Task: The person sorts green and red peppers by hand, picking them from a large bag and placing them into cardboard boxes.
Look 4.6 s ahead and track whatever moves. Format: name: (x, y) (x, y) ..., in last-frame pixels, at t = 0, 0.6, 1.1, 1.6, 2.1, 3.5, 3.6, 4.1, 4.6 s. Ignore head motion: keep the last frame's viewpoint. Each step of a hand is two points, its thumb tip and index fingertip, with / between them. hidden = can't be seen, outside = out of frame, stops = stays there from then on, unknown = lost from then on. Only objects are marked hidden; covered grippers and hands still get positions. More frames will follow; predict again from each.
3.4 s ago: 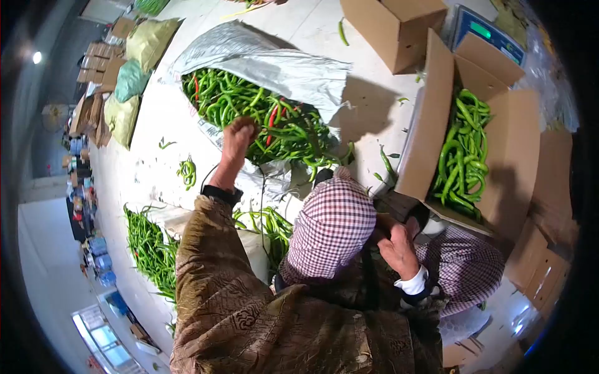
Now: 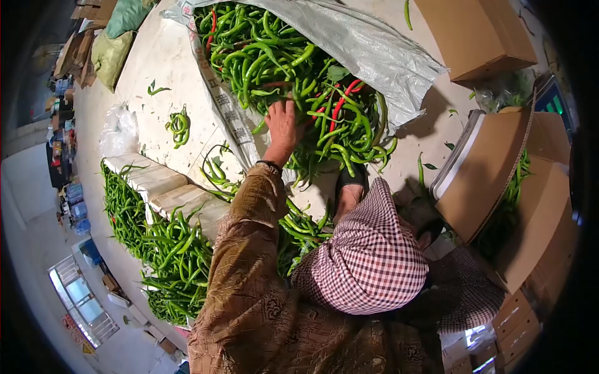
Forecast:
bunch of green peppers: hidden (308, 93) (323, 99) (229, 107) (195, 172) (405, 283) (408, 284) stops
small bunch of curved green peppers: hidden hidden hidden hidden hidden (477, 302) (451, 309) (426, 301) (434, 289)
left hand: (304, 123)/(292, 99) (319, 104)/(302, 88) (320, 118)/(310, 96) (202, 82)/(224, 62) (164, 166)/(197, 91) (422, 290)/(438, 254) (422, 293)/(438, 259) (424, 294)/(434, 270) (425, 286)/(434, 256)

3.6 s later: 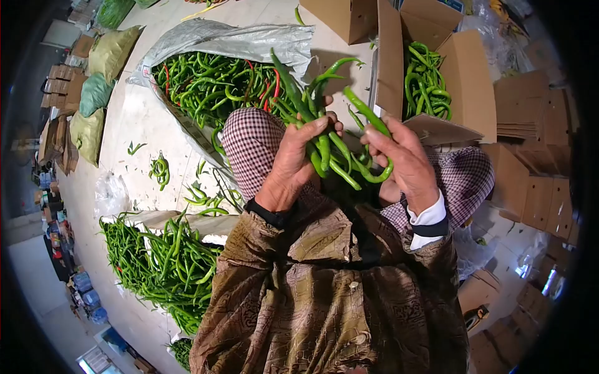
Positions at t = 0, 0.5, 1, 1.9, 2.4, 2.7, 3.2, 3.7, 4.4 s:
bunch of green peppers: (314, 126) (328, 143) (333, 144) (317, 144) (324, 146) (328, 140) (333, 142) (342, 140) (383, 119)
small bunch of curved green peppers: (373, 126) (353, 142) (358, 135) (385, 116) (451, 88) (475, 63) hidden hidden hidden
left hand: (322, 119)/(327, 101) (342, 135)/(344, 121) (338, 128)/(340, 116) (297, 122)/(319, 114) (323, 136)/(334, 119) (328, 129)/(335, 116) (323, 110)/(339, 102) (339, 116)/(346, 114) (340, 128)/(346, 123)
right hand: (376, 130)/(370, 131) (338, 157)/(331, 138) (349, 140)/(341, 131) (376, 137)/(373, 125) (453, 101)/(440, 89) (481, 64)/(465, 56) (392, 136)/(381, 126) (328, 173)/(335, 163) (383, 139)/(375, 135)

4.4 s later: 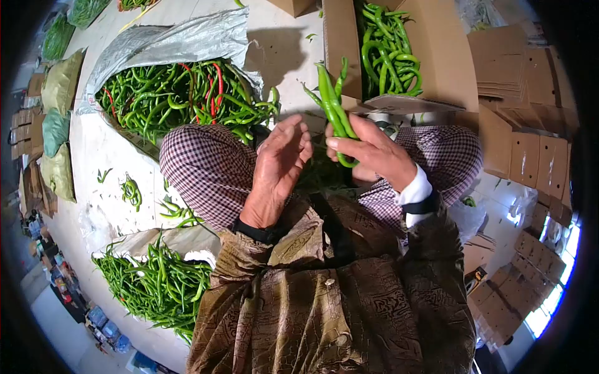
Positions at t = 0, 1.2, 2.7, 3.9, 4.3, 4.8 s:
bunch of green peppers: (335, 112) (353, 146) (369, 174) (474, 86) (401, 52) hidden
long green pepper: (314, 97) hidden (361, 101) hidden hidden hidden
left hand: (286, 128)/(294, 118) (316, 107)/(319, 99) (325, 189)/(316, 143) (139, 273)/(129, 278) (176, 217)/(171, 207) (214, 191)/(210, 183)
right hand: (337, 140)/(328, 133) (347, 176)/(347, 168) (352, 202)/(338, 178) (484, 99)/(462, 63) (425, 83)/(419, 61) (411, 72)/(405, 70)

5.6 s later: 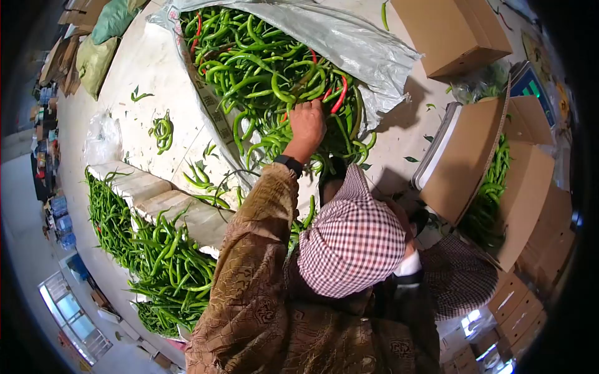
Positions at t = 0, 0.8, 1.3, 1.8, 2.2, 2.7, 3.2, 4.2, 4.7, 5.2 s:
bunch of red and dark green peppers: hidden hidden (390, 111) (362, 142) (408, 151) (400, 156) (390, 151) (377, 119) (401, 101) (417, 137)
bunch of brownish green peppers: hidden hidden hidden hidden hidden hidden hidden (330, 74) (330, 80) (350, 92)
left hand: (320, 115)/(317, 110) (321, 129)/(320, 118) (321, 129)/(319, 114) (348, 144)/(349, 134) (348, 113)/(343, 106) (390, 138)/(387, 133) (377, 157)/(381, 143) (336, 99)/(318, 75) (316, 101)/(314, 93) (349, 107)/(349, 88)
right hand: (379, 217)/(378, 203) (354, 120)/(358, 116) (390, 120)/(389, 123) (356, 138)/(353, 138) (407, 141)/(405, 143) (391, 156)/(387, 157) (387, 155)/(382, 155) (362, 129)/(360, 127) (391, 99)/(391, 102) (405, 139)/(404, 137)

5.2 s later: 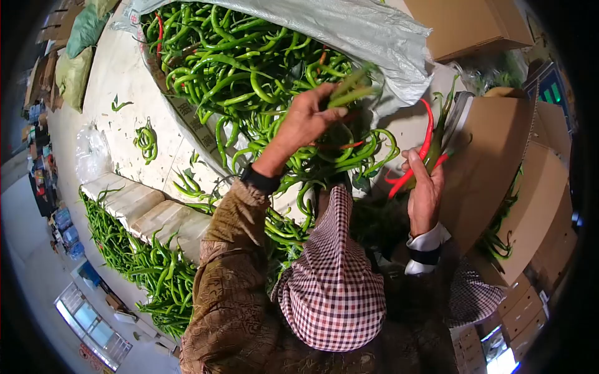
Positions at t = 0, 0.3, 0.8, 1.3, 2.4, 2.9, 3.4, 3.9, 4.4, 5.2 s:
bunch of red and dark green peppers: (428, 151) (407, 132) (396, 148) (440, 162) (395, 165) (412, 185) (408, 167) (418, 184) (416, 189) (424, 183)
bunch of brownish green peppers: (344, 93) (359, 100) (376, 126) hidden hidden hidden hidden hidden hidden hidden
long red pepper: hidden hidden (297, 106) (297, 106) (297, 106) (297, 106) (297, 106) (297, 106) (297, 106) (332, 104)
left hand: (344, 114)/(342, 89) (371, 98)/(379, 85) (366, 104)/(387, 102) (373, 145)/(373, 135) (358, 177)/(365, 160) (323, 169)/(312, 169) (351, 180)/(355, 161) (297, 204)/(296, 195) (305, 199)/(302, 195) (307, 128)/(312, 121)
right hand: (414, 154)/(413, 150) (386, 139)/(390, 120) (392, 145)/(386, 136) (424, 176)/(423, 161) (374, 172)/(376, 159) (397, 188)/(401, 180) (386, 180)/(385, 167) (422, 184)/(422, 165) (408, 198)/(403, 189) (412, 188)/(409, 180)

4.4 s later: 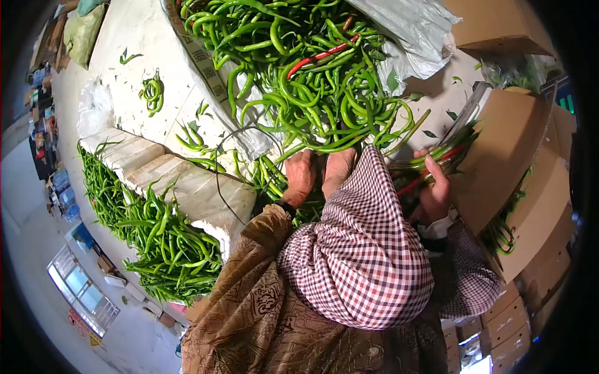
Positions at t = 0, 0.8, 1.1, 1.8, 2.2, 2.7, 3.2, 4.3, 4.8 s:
bunch of red and dark green peppers: (433, 161) (444, 154) (430, 134) (438, 152) (428, 145) (434, 150) (443, 158) (442, 157) (453, 197)
long red pepper: (316, 57) (357, 62) (414, 122) hidden hidden hidden hidden hidden hidden
handful of orange-red and green peppers: hidden hidden hidden (341, 70) (365, 29) (380, 37) (376, 31) outside (313, 18)
left hand: (314, 161)/(311, 156) (328, 83)/(334, 76) (378, 144)/(384, 124) (319, 83)/(323, 75) (347, 28)/(349, 22) (360, 34)/(360, 21) (357, 30)/(354, 22) (360, 20)/(360, 11) (328, 33)/(323, 35)
right hand: (425, 168)/(420, 159) (431, 157)/(428, 149) (413, 139)/(415, 129) (435, 154)/(439, 139) (417, 153)/(422, 141) (420, 161)/(426, 147) (430, 164)/(436, 151) (428, 165)/(431, 153) (432, 205)/(441, 195)

